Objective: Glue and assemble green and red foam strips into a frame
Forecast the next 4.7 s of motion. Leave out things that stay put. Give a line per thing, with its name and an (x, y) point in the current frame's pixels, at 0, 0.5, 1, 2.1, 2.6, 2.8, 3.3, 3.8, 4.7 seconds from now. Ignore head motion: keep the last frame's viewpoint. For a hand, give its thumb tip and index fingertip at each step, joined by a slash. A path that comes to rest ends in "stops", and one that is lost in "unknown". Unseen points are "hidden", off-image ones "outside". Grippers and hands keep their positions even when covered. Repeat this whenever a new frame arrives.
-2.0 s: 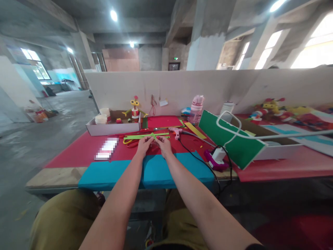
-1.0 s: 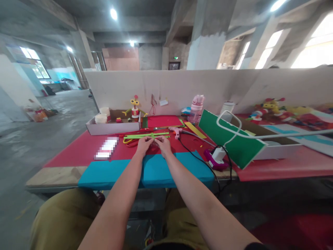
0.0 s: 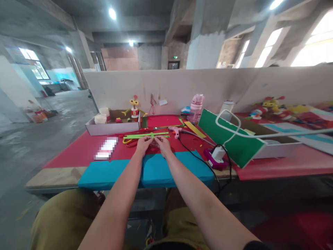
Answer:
folded green and red foam piece: (153, 138) (154, 137) (153, 137) (148, 132) stops
pink hot glue gun: (175, 130) (175, 130) (175, 130) (175, 129) (172, 122) (161, 123) (154, 128) (155, 130) (155, 132)
left hand: (154, 139)/(153, 139) (154, 139)/(154, 138) (154, 138)/(154, 138) (149, 134)/(148, 136) (148, 133)/(146, 135) stops
right hand: (154, 137)/(156, 137) (154, 138)/(154, 137) (153, 138)/(155, 137) (175, 130)/(178, 131) (173, 127)/(174, 127) (164, 126)/(165, 129) (155, 133)/(156, 135) (156, 136)/(157, 136) (157, 138)/(157, 137)

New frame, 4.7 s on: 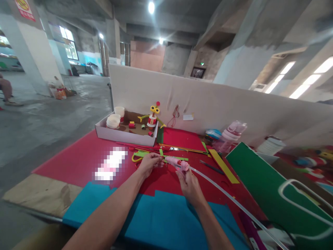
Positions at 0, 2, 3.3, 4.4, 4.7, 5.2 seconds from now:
folded green and red foam piece: (162, 156) (162, 154) (165, 156) (165, 158) (168, 159) (170, 162)
pink hot glue gun: (178, 165) (193, 157) (197, 162) stops
left hand: (164, 158)/(160, 157) (163, 157)/(161, 157) (167, 160)/(164, 159) (166, 158)/(164, 158) (166, 159)/(166, 160) (168, 161)/(170, 161)
right hand: (178, 172)/(178, 168) (189, 157)/(190, 162) (166, 162)/(166, 157) (167, 162)/(166, 159) stops

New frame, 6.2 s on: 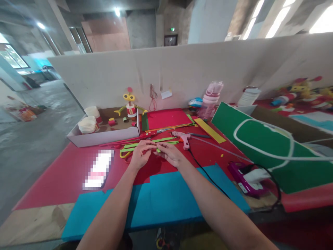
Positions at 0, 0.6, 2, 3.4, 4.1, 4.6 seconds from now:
folded green and red foam piece: (158, 149) (158, 145) (152, 146) (152, 146) (162, 139) (160, 142)
left hand: (152, 149)/(157, 148) (145, 142)/(146, 150) (151, 145)/(149, 151) (148, 144)/(148, 151) (126, 147)/(125, 153) (128, 157)/(133, 150)
right hand: (157, 146)/(157, 144) (159, 144)/(159, 140) (152, 148)/(154, 145) (154, 146)/(155, 145) (163, 140)/(165, 138) (161, 143)/(163, 141)

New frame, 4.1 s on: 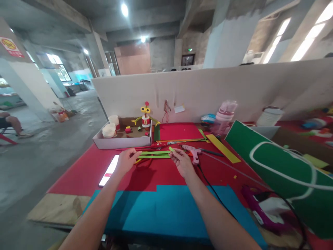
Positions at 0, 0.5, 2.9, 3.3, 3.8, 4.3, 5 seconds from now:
folded green and red foam piece: (172, 151) (170, 153) (181, 143) (180, 142) (177, 144) stops
scissors with yellow and red handles: (136, 162) (143, 160) hidden (165, 157) stops
left hand: (139, 153)/(138, 159) (139, 163)/(144, 157) unknown
right hand: (173, 151)/(175, 150) (171, 154)/(173, 152) (183, 144)/(184, 142) (182, 143)/(184, 141) (178, 145)/(179, 143) stops

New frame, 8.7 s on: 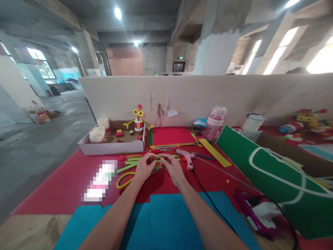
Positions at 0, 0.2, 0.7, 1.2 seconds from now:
folded green and red foam piece: (159, 158) (159, 157) (159, 157) (170, 155)
left hand: (157, 161)/(157, 157) (157, 159)/(155, 154) (154, 157)/(152, 156) (152, 148)/(151, 147)
right hand: (161, 158)/(160, 155) (161, 158)/(161, 154) (165, 156)/(165, 152) (171, 154)/(169, 153)

